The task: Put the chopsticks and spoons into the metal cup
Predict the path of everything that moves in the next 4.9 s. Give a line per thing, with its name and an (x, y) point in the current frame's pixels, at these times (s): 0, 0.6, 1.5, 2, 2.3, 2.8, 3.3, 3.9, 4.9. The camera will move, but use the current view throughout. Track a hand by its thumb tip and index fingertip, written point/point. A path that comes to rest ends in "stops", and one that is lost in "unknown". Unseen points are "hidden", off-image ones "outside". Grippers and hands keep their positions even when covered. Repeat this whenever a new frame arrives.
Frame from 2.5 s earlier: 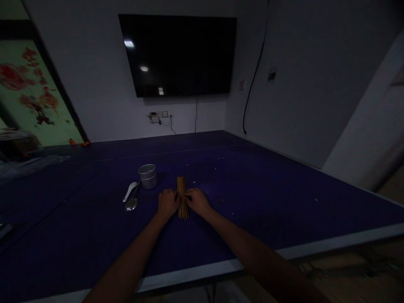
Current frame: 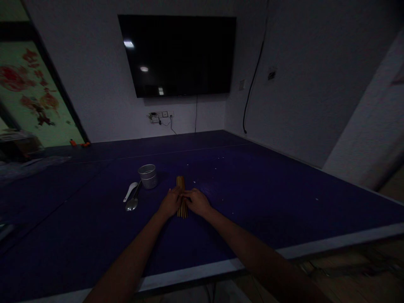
white soup spoon: (130, 191) (130, 191) (130, 191) (131, 189) (131, 189) (120, 185) (129, 166) (189, 188) (190, 193)
left hand: (181, 196)/(184, 190) (181, 195)/(185, 191) (181, 195)/(185, 192) (131, 182)/(126, 178) (130, 193)/(124, 198) (118, 191)/(118, 194) (127, 178)/(129, 177) (187, 195)/(188, 192) (188, 196)/(188, 198)
right hand: (185, 199)/(180, 200) (187, 198)/(180, 200) (186, 198)/(181, 199) (186, 197)/(180, 196) (186, 197)/(180, 195) (184, 200)/(180, 199) (183, 201)/(179, 199) (186, 185)/(186, 196) (188, 192)/(190, 200)

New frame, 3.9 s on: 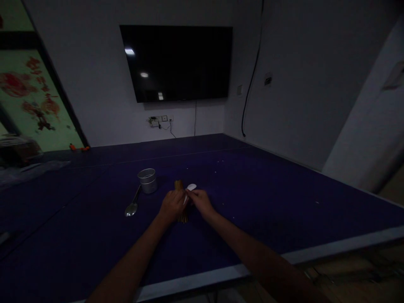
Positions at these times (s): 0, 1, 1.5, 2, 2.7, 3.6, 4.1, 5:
metal spoon: (134, 200) (134, 200) (134, 200) (134, 200) (134, 200) (133, 198) (131, 178) (169, 184)
left hand: (187, 200)/(188, 197) (188, 200)/(188, 202) (188, 201)/(189, 202) (188, 201)/(188, 203) (161, 185)/(159, 188) (133, 198)/(128, 202) (129, 183)/(129, 182) (176, 192)/(181, 185)
right hand: (186, 189)/(187, 200) (188, 196)/(191, 204) (190, 196)/(190, 197) (190, 197)/(188, 192) (193, 192)/(187, 188) (191, 192)/(187, 190) (191, 192)/(187, 186) (193, 190)/(189, 191)

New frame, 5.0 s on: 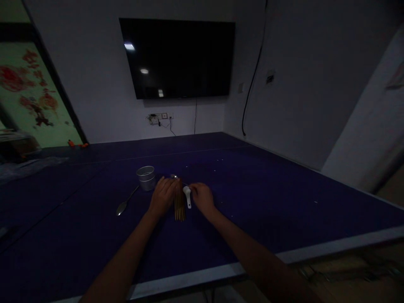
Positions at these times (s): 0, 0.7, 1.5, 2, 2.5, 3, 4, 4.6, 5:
metal spoon: (168, 182) (198, 193) (198, 193) (196, 195) (195, 197) stops
metal spoon: (128, 200) (128, 200) (128, 200) (128, 200) (128, 200) (128, 200) (130, 196) (157, 180) (190, 192)
left hand: (175, 190)/(180, 183) (174, 192)/(176, 189) (175, 193)/(177, 188) (175, 194)/(177, 189) (175, 194)/(177, 189) (135, 185)/(128, 182) (129, 197)/(127, 199) (157, 184)/(160, 181) (183, 197)/(188, 195)
right hand: (192, 188)/(188, 189) (197, 192)/(196, 198) (198, 193)/(198, 193) (197, 195)/(195, 198) (196, 196)/(195, 199) (197, 197)/(196, 199) (193, 192)/(195, 197) (198, 179)/(191, 179) (186, 190)/(188, 196)

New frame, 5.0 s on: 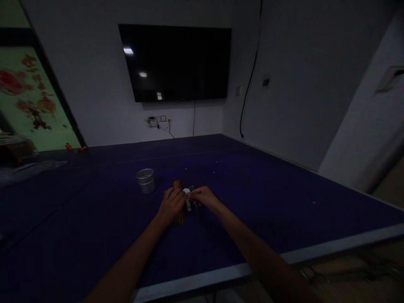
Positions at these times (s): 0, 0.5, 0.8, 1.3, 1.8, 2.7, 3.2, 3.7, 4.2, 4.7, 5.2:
metal spoon: (189, 194) (201, 185) (203, 192) (202, 194) (202, 194) (202, 195) (202, 195) (202, 195) (202, 195) (202, 195) hidden
metal cup: (146, 181) (146, 181) (146, 181) (146, 181) (146, 181) (148, 181) (186, 185) (215, 178) stops
left hand: (183, 200)/(188, 197) (178, 199)/(184, 194) (179, 198)/(183, 195) (180, 198)/(183, 196) (174, 193)/(174, 194) (151, 187)/(151, 184) (184, 199)/(186, 194) (172, 193)/(170, 199) (174, 196)/(172, 201) (174, 190)/(170, 195) (175, 196)/(172, 202)
right hand: (186, 193)/(188, 199) (201, 188)/(198, 187) (206, 192)/(202, 191) (204, 194)/(203, 196) (200, 197)/(201, 196) (198, 187)/(198, 184) (186, 194)/(192, 171) (209, 179)/(224, 169) (207, 180)/(226, 170) (208, 183)/(199, 183) (200, 192)/(194, 196)

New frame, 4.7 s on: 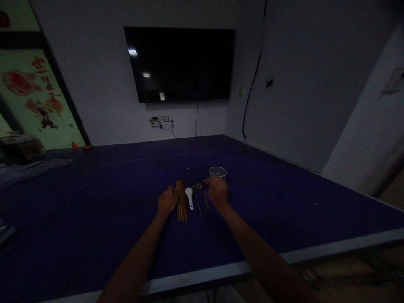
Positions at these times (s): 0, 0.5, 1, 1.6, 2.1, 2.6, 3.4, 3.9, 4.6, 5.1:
few wooden chopsticks: hidden hidden hidden hidden hidden (177, 200) (177, 199) (175, 200) (172, 186) (185, 194)
left hand: (177, 189)/(173, 194) (179, 195)/(175, 201) (179, 197)/(176, 202) (179, 198)/(176, 202) (180, 198)/(176, 202) (179, 197)/(173, 200) (180, 199)/(174, 201) (180, 200)/(173, 200) (173, 189)/(173, 192) (189, 198)/(186, 201)
right hand: (211, 183)/(202, 182) (202, 192)/(197, 196) (201, 193)/(195, 197) (201, 194)/(195, 198) (200, 194)/(194, 198) (201, 195)/(195, 199) (200, 195)/(196, 199) (201, 195)/(196, 198) (199, 194)/(193, 196) (191, 194)/(184, 187)

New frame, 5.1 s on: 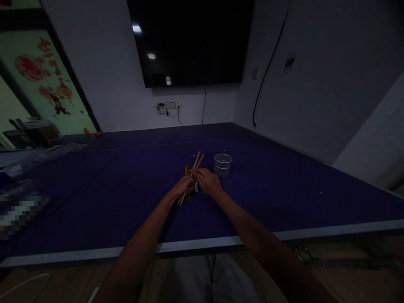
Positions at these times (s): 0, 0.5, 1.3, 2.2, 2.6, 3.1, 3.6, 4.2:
few wooden chopsticks: (191, 178) (192, 179) (193, 180) (190, 172) (200, 170) (240, 160) (236, 154) (234, 156)
left hand: (194, 181)/(191, 184) (195, 182)/(194, 188) (197, 181)/(193, 188) (196, 174)/(193, 185) (195, 179)/(192, 178) (187, 175)/(185, 175) (182, 175)/(181, 177) (183, 177)/(182, 179)
right hand: (196, 178)/(189, 171) (196, 178)/(191, 173) (196, 177)/(192, 173) (197, 173)/(192, 166) (196, 173)/(195, 175) (235, 159)/(230, 157) (234, 154)/(230, 158) (230, 155)/(229, 162)

